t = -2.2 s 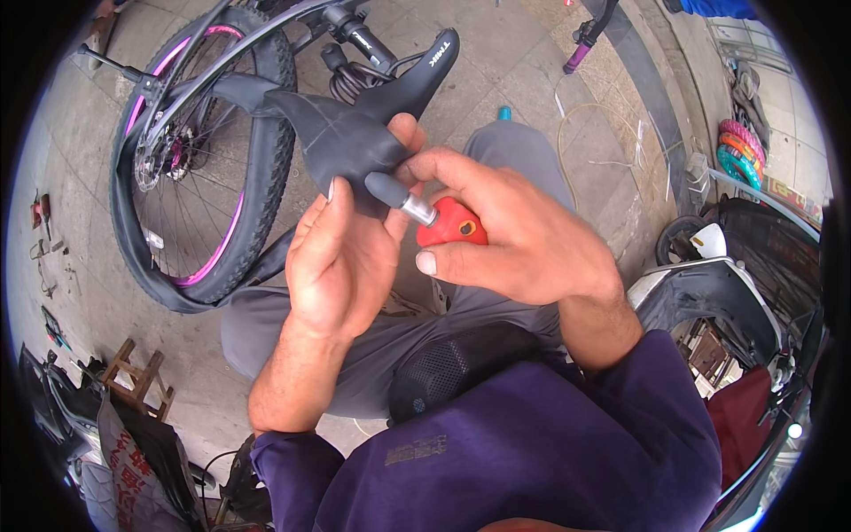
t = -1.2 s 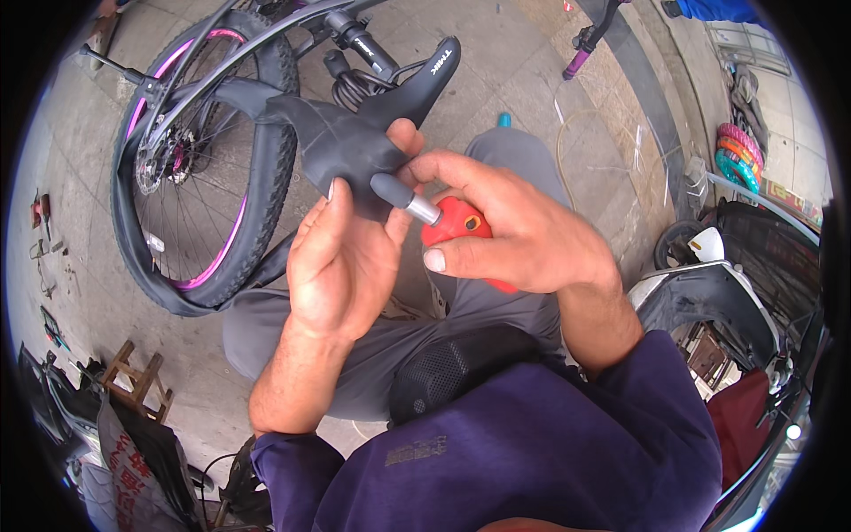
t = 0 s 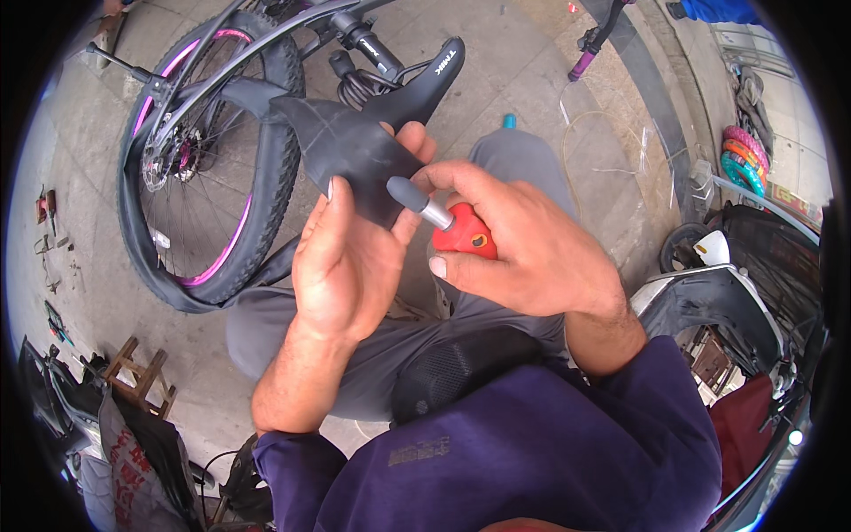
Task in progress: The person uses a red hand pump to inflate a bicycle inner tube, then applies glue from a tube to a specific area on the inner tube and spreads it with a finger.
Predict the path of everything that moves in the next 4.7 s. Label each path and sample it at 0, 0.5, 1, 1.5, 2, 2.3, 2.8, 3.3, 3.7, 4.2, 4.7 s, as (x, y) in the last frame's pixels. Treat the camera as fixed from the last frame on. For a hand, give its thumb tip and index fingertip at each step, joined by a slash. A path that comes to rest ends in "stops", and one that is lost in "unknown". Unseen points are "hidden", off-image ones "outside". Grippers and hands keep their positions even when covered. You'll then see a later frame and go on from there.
red handheld rotary tool with grey tip: (464, 233) (455, 231) (461, 230) (460, 229) (467, 227) (453, 230) (459, 223) (446, 234) (449, 231) (451, 223) (450, 219)
left hand: (328, 174)/(386, 129) (338, 179)/(398, 135) (326, 175)/(398, 133) (327, 179)/(399, 136) (331, 181)/(391, 131) (332, 183)/(393, 130) (341, 183)/(394, 126) (341, 191)/(389, 133) unknown
right hand: (451, 262)/(434, 189) (438, 260)/(424, 175) (442, 264)/(426, 183) (438, 263)/(423, 180) (452, 255)/(437, 192) (435, 260)/(421, 190) (435, 249)/(428, 189) (428, 253)/(423, 196) (431, 261)/(419, 189) (427, 254)/(422, 197) (420, 244)/(420, 198)

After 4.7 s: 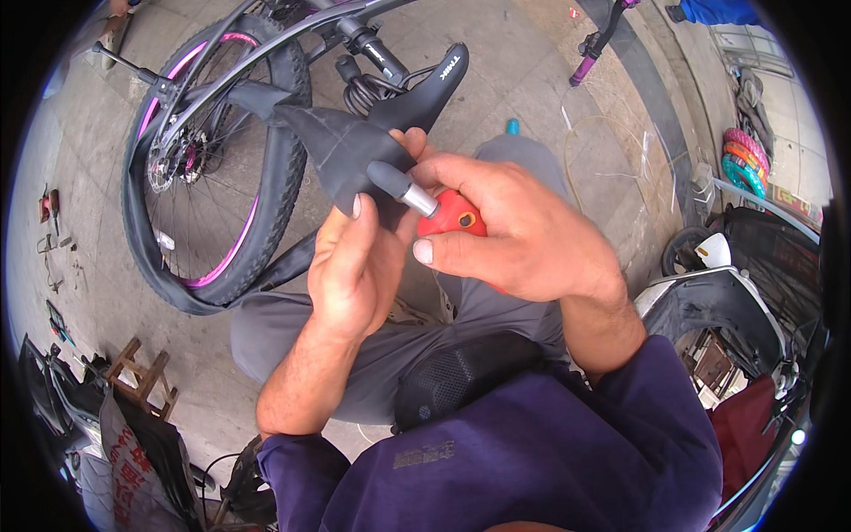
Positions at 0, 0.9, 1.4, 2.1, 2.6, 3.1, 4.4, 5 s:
red handheld rotary tool with grey tip: (453, 219) (467, 207) (460, 208) (455, 204) (466, 199) (471, 196) (465, 212) (464, 214)
right hand: (425, 244)/(424, 200) (436, 232)/(407, 203) (429, 226)/(433, 222) (425, 222)/(431, 210) (433, 207)/(436, 216) (435, 202)/(425, 216) (432, 218)/(413, 220) (428, 218)/(414, 218)

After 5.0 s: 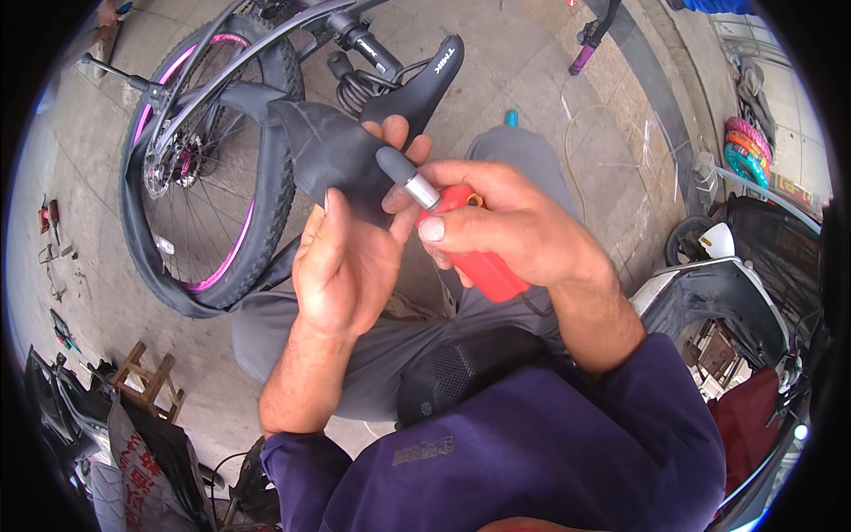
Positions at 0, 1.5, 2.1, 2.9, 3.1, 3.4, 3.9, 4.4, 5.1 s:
black bicycle inner tube: (330, 149) (339, 146) (341, 147) (343, 151) (346, 149) (348, 143) (351, 143) (344, 139) (339, 141)
red handheld rotary tool with grey tip: (457, 217) (471, 222) (470, 224) (475, 220) (494, 223) (479, 210) (465, 208) (471, 213) (473, 218)
left hand: (318, 190)/(370, 126) (333, 182)/(386, 130) (347, 185)/(398, 135) (345, 197)/(384, 126) (346, 188)/(380, 121) (345, 175)/(395, 123) (341, 176)/(388, 124) (334, 180)/(386, 125) (333, 184)/(383, 128)
right hand: (419, 224)/(407, 222) (436, 232)/(422, 230) (441, 236)/(429, 228) (438, 221)/(424, 232) (464, 235)/(446, 200) (452, 232)/(444, 141) (433, 220)/(420, 168) (437, 226)/(409, 185) (439, 223)/(405, 150)

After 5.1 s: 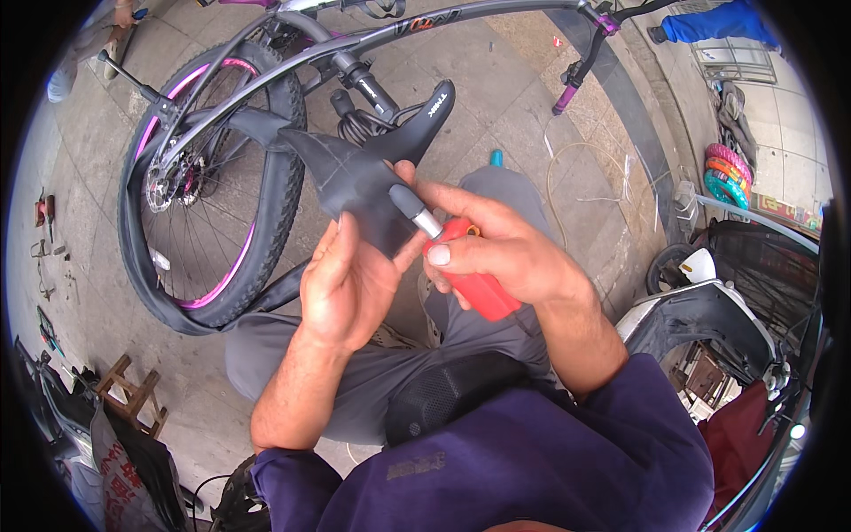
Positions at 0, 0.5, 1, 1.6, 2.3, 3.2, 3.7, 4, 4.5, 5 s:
red handheld rotary tool with grey tip: (460, 247) (447, 240) (435, 253) (435, 251) (436, 247) (428, 245) (432, 249) stops
left hand: (339, 212)/(384, 165) (338, 212)/(388, 172) (336, 214)/(380, 172) (345, 217)/(378, 169) (346, 214)/(377, 170) (327, 203)/(375, 164) (337, 204)/(376, 160) (328, 206)/(372, 164) (332, 207)/(374, 167) (322, 208)/(363, 160)
right hand: (431, 250)/(401, 186) (422, 255)/(401, 172) (410, 269)/(407, 176) (413, 270)/(405, 183) (413, 262)/(400, 179) (405, 252)/(392, 163) (409, 263)/(406, 171) (408, 258)/(403, 170) (409, 263)/(401, 161) (410, 263)/(404, 169)

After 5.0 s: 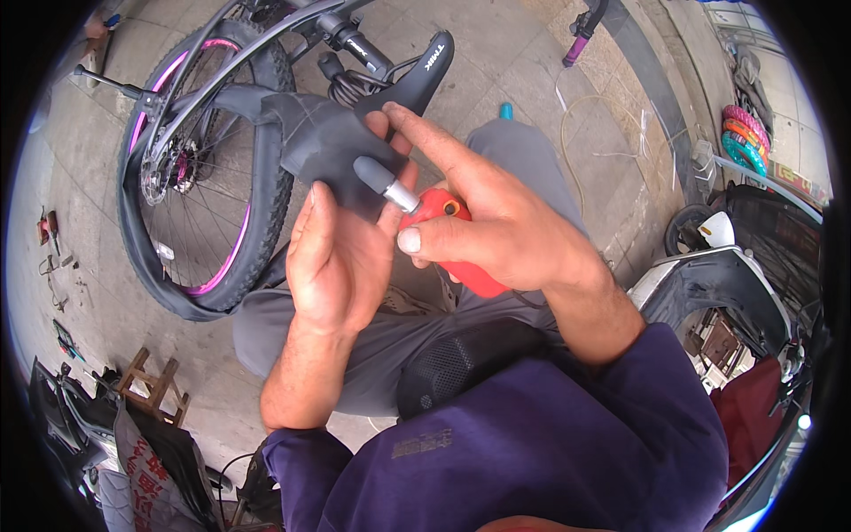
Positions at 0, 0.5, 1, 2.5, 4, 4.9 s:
right hand: (410, 235)/(400, 128) (412, 257)/(405, 129) (410, 250)/(405, 135) (417, 247)/(403, 125) (404, 251)/(368, 136) (411, 246)/(367, 144)

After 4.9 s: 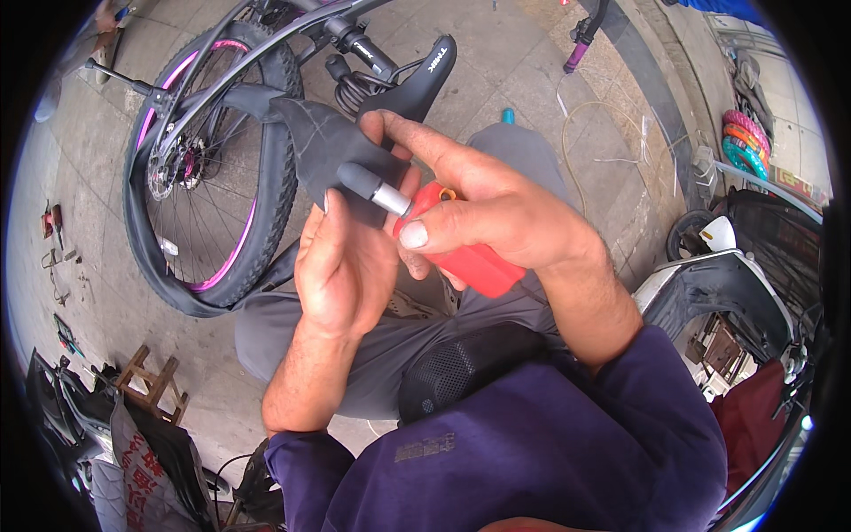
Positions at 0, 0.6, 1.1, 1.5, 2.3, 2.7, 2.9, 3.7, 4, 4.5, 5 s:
black bicycle inner tube: (326, 144) (326, 146) (333, 138) (327, 139) (331, 136) (329, 135) (331, 135) (334, 132) (335, 135) (314, 138) (348, 134)
red handheld rotary tool with grey tip: (437, 219) (436, 217) (432, 211) (449, 191) (447, 194) (437, 209) (436, 209) (437, 205) (441, 210) (469, 233) (493, 225)
left hand: (320, 195)/(369, 133) (329, 195)/(364, 133) (338, 183)/(367, 128) (328, 181)/(365, 121) (331, 182)/(370, 123) (315, 177)/(362, 119) (319, 176)/(378, 122) (321, 173)/(375, 121) (323, 177)/(371, 124) (331, 182)/(354, 129) (350, 169)/(378, 126)
right hand: (413, 230)/(372, 138) (413, 217)/(373, 131) (409, 201)/(374, 131) (410, 196)/(372, 121) (418, 193)/(387, 127) (407, 220)/(381, 122) (418, 206)/(384, 124) (409, 223)/(390, 113) (414, 228)/(392, 115) (449, 250)/(409, 163) (464, 257)/(436, 212)

